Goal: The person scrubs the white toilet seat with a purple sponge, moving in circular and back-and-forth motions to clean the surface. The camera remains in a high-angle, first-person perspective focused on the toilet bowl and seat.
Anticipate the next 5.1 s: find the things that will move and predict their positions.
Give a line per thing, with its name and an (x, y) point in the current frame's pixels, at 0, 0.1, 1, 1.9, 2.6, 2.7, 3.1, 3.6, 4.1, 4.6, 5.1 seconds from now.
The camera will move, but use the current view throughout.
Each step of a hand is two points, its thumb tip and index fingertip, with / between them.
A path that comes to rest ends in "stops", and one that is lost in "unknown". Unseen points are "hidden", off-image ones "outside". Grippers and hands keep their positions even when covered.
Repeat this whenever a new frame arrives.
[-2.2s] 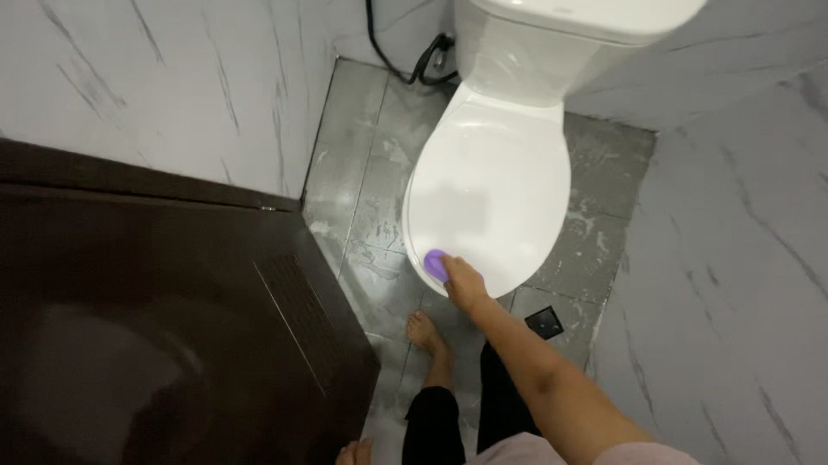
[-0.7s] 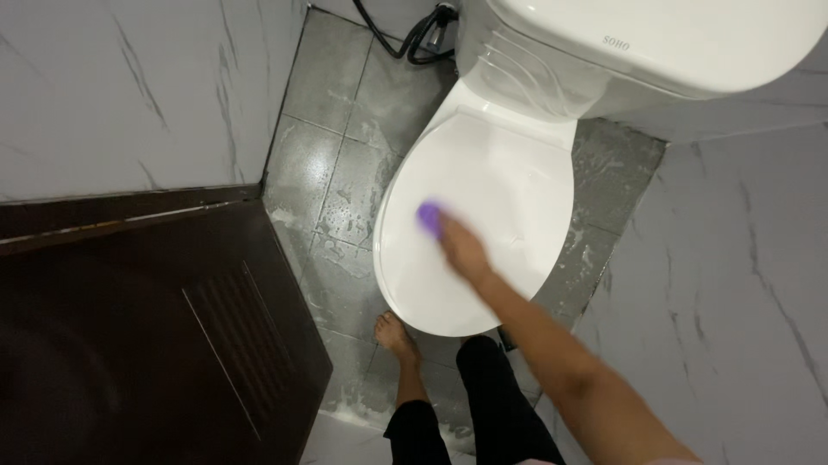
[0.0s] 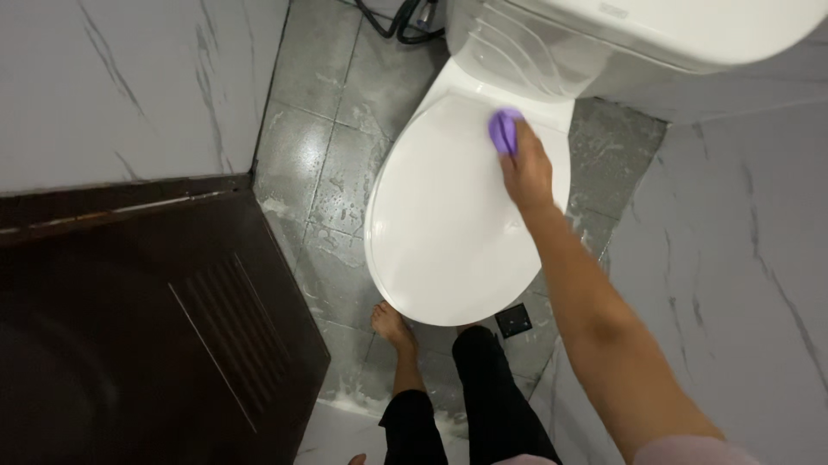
purple scrubbing sponge: (506, 132) (506, 176) (479, 121) (521, 217) (407, 249) (415, 239) (422, 150) (411, 303) (468, 214) (487, 310) (534, 200)
left hand: (381, 294)/(389, 304) (383, 296)/(388, 304) (396, 284)/(399, 289) (524, 221)/(528, 220) (404, 264)/(405, 244) (421, 247)/(424, 227) (425, 164)/(429, 139) (404, 323)/(406, 309) (475, 231)/(473, 219) (494, 314)/(500, 296) (534, 222)/(537, 197)
right hand: (498, 157)/(509, 121) (500, 201)/(508, 168) (474, 145)/(488, 116) (521, 231)/(528, 241) (398, 260)/(394, 247) (418, 247)/(414, 241) (423, 162)/(424, 158) (399, 317)/(398, 304) (465, 230)/(472, 225) (480, 321)/(482, 320) (526, 217)/(534, 213)

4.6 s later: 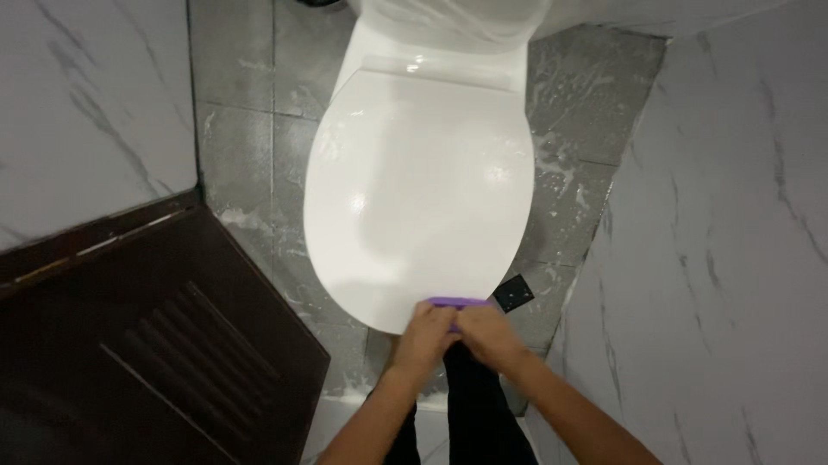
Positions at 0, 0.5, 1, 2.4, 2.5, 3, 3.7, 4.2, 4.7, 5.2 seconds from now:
purple scrubbing sponge: (457, 311) (491, 179) (506, 169) (337, 156) (323, 207) (403, 245) (339, 267) (454, 191) (361, 198) (425, 219)
left hand: (462, 319)/(465, 298) (494, 205)/(493, 175) (516, 190)/(512, 163) (353, 175)/(344, 142) (338, 222)/(329, 193) (410, 264)/(406, 237) (352, 282)/(346, 264) (459, 208)/(459, 187) (369, 217)/(363, 190) (431, 243)/(427, 213)
right hand: (454, 323)/(456, 320) (483, 201)/(493, 194) (499, 191)/(499, 174) (343, 169)/(347, 164) (328, 210)/(333, 212) (403, 263)/(405, 256) (331, 270)/(335, 267) (446, 210)/(458, 200) (359, 202)/(365, 206) (416, 239)/(419, 226)

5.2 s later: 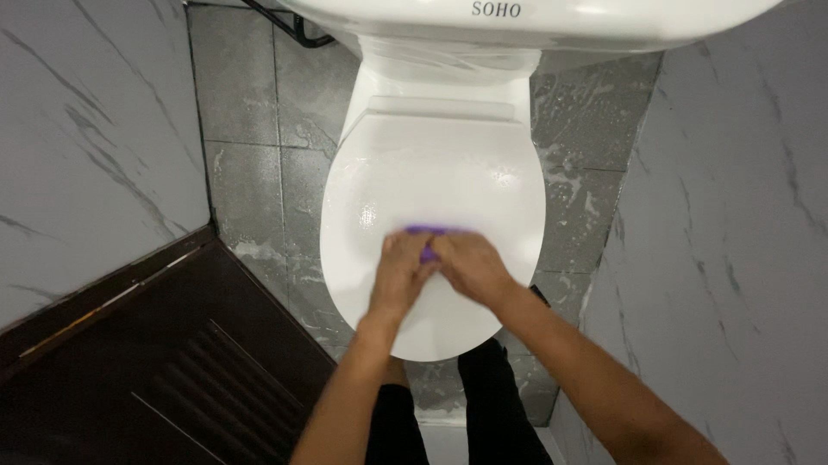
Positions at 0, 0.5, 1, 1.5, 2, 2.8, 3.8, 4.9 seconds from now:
purple scrubbing sponge: (433, 242) (384, 300) (497, 279) (485, 274) (514, 228) (445, 180) (340, 194) (438, 350)
left hand: (442, 266)/(435, 236) (398, 318)/(390, 299) (495, 301)/(500, 273) (496, 299)/(491, 273) (520, 251)/(517, 226) (457, 202)/(453, 175) (361, 213)/(345, 181) (441, 362)/(436, 357)
right hand: (426, 262)/(428, 248) (386, 313)/(382, 305) (485, 298)/(488, 295) (475, 294)/(485, 286) (507, 246)/(516, 240) (444, 204)/(453, 191) (340, 210)/(339, 190) (439, 365)/(434, 360)

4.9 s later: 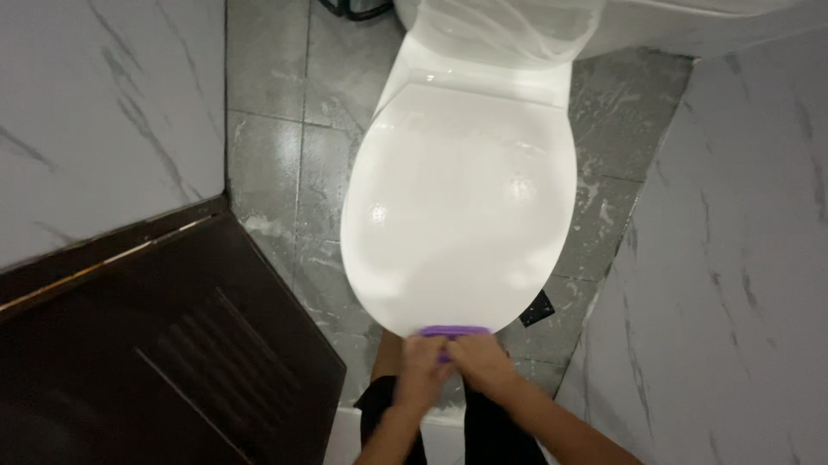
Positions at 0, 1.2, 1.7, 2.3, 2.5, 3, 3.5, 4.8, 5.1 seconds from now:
purple scrubbing sponge: (452, 340) (537, 198) (543, 168) (475, 262) (481, 192) (404, 236) (434, 138) (445, 319) (458, 265)
left hand: (454, 352)/(450, 347) (544, 225)/(545, 193) (551, 192)/(549, 158) (485, 283)/(477, 256) (489, 212)/(480, 181) (413, 257)/(403, 229) (451, 162)/(444, 130) (448, 338)/(446, 316) (463, 296)/(460, 268)
right hand: (450, 355)/(446, 350) (526, 222)/(539, 216) (532, 189)/(538, 176) (475, 278)/(470, 270) (475, 213)/(478, 199) (412, 243)/(409, 235) (430, 157)/(440, 143) (453, 336)/(452, 337) (451, 289)/(463, 284)

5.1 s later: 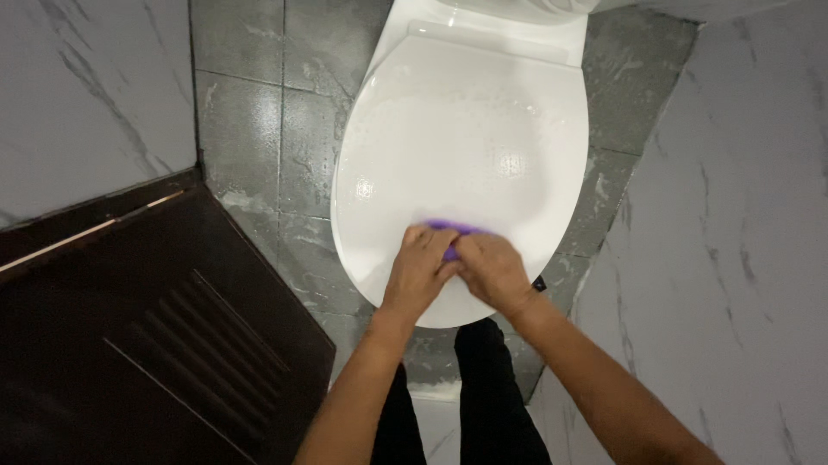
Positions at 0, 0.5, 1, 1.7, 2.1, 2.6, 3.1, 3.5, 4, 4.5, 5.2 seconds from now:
purple scrubbing sponge: (454, 239) (498, 273) (505, 255) (496, 199) (494, 204) (450, 229) (474, 94) (434, 223) (422, 99) (431, 109) (400, 282)
left hand: (460, 271)/(457, 241) (502, 295)/(504, 262) (512, 276)/(509, 249) (500, 221)/(497, 188) (500, 228)/(496, 196) (469, 248)/(458, 219) (489, 124)/(486, 81) (441, 248)/(432, 218) (437, 130)/(426, 85) (449, 132)/(443, 91) (407, 303)/(395, 277)
right hand: (446, 264)/(459, 258) (489, 296)/(499, 292) (498, 271)/(504, 265) (502, 212)/(501, 210) (491, 223)/(489, 203) (448, 244)/(444, 224) (471, 114)/(482, 104) (429, 244)/(430, 227) (419, 124)/(429, 109) (435, 134)/(439, 113) (396, 288)/(388, 280)

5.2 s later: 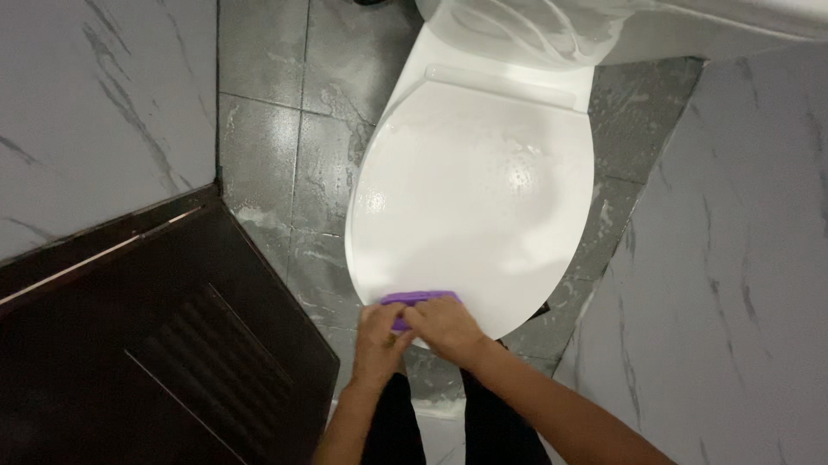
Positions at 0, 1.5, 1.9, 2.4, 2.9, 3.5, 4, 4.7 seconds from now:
purple scrubbing sponge: (413, 307) (413, 324) (514, 288) (510, 306) (553, 161) (535, 209) (482, 241) (445, 309)
left hand: (418, 328)/(408, 302) (416, 342)/(412, 321) (515, 314)/(520, 285) (511, 329)/(510, 301) (555, 187)/(558, 153) (539, 233)/(543, 199) (490, 265)/(486, 232) (449, 333)/(444, 308)
right hand: (409, 314)/(401, 305) (407, 337)/(409, 332) (502, 307)/(513, 299) (513, 323)/(514, 318) (549, 183)/(556, 168) (529, 229)/(534, 219) (477, 260)/(479, 243) (437, 324)/(443, 319)

